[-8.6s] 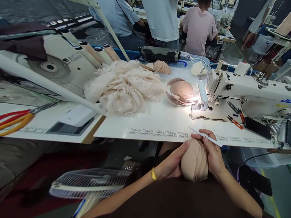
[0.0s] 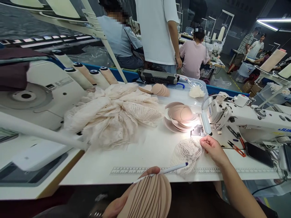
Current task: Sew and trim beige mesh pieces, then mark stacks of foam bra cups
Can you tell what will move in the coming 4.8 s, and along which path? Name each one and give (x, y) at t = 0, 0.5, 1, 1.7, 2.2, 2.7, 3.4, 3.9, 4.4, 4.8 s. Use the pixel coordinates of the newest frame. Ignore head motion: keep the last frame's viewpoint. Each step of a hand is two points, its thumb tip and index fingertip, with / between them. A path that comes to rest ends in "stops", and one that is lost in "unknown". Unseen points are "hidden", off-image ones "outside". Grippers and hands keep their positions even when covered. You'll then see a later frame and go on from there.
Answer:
stack of beige foam bra cups: hidden hidden (161, 193) (161, 169) (162, 155) (146, 163) (153, 150) stops
white marking pen: hidden hidden (178, 161) (171, 146) (167, 136) (163, 143) (167, 133) stops
beige lace mesh piece: (187, 154) (186, 156) (195, 157) (200, 156) (200, 156) (200, 156) (200, 156) (193, 150) (199, 169) (192, 172)
orange thread snips: (236, 149) (236, 149) (236, 149) (236, 147) (227, 156) (224, 157) (223, 157) (224, 158) (217, 156) (203, 152)
right hand: (200, 141)/(200, 144) (199, 145)/(199, 142) (205, 154)/(207, 148) (239, 150)/(235, 149) (223, 158)/(222, 156) (221, 160)/(220, 157) (219, 159)/(217, 157) (222, 160)/(216, 161) (208, 159)/(205, 153) (203, 156)/(199, 156)

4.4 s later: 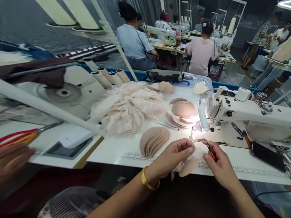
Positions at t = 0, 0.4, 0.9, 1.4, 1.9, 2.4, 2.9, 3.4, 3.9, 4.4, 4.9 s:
beige lace mesh piece: (189, 160) (180, 163) (178, 168) (179, 169) (180, 170) (181, 171) (181, 170) (182, 170) (183, 171) (184, 172) (184, 173)
orange thread snips: (211, 151) (195, 145) (194, 154) (195, 154) (196, 155) (196, 155) (196, 155) stops
left hand: (197, 149)/(194, 152) (190, 146)/(188, 150) (191, 150)/(188, 156) (191, 152)/(188, 156) (193, 152)/(188, 157) (193, 152)/(188, 158) (193, 151)/(188, 158) (193, 152)/(188, 158) (194, 154)/(190, 160) (194, 155)/(190, 160) (197, 156)/(191, 161)
right hand: (204, 154)/(203, 148) (198, 150)/(195, 150) (193, 155)/(195, 159) (193, 155)/(197, 160) (193, 156)/(198, 161) (194, 156)/(200, 162) (195, 156)/(201, 163) stops

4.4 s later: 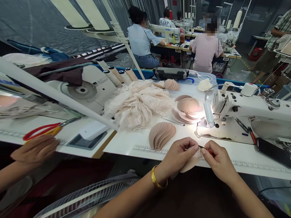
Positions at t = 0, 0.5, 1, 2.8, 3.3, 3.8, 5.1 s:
stack of beige foam bra cups: (162, 136) (162, 136) (162, 136) (162, 136) (162, 136) (162, 136) (178, 144)
beige lace mesh piece: (191, 161) (192, 162) (191, 162) (185, 164) outside hidden hidden
orange thread snips: (204, 148) (204, 149) (204, 149) (206, 147) (215, 144) (220, 143) (225, 142)
left hand: (200, 147)/(196, 152) (203, 148)/(197, 153) (202, 147)/(196, 153) (197, 152)/(193, 153) outside unknown
right hand: (201, 150)/(207, 156) (201, 150)/(207, 156) (202, 150)/(208, 157) (199, 147)/(201, 150) unknown

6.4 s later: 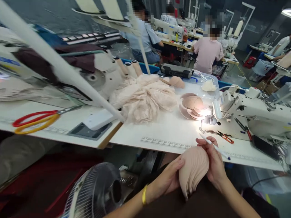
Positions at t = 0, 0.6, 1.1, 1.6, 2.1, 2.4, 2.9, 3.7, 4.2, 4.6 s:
stack of beige foam bra cups: (193, 168) (205, 166) (207, 155) (203, 150) (198, 146) (199, 148) (198, 149) (197, 151) stops
white marking pen: (216, 148) (222, 145) (231, 147) (223, 151) (229, 149) (229, 149) (231, 151) (228, 151) stops
left hand: (183, 159)/(194, 153) (196, 150)/(204, 147) (195, 143)/(205, 142) (193, 141)/(204, 140) (189, 140)/(198, 136) (191, 140)/(201, 137) (190, 141)/(201, 139) (189, 143)/(197, 141) stops
right hand: (212, 142)/(210, 139) (224, 140)/(219, 139) (228, 143)/(228, 139) (210, 150)/(219, 136) (224, 142)/(221, 145) (225, 142)/(223, 149) (225, 143)/(223, 150) (221, 145)/(220, 151) stops

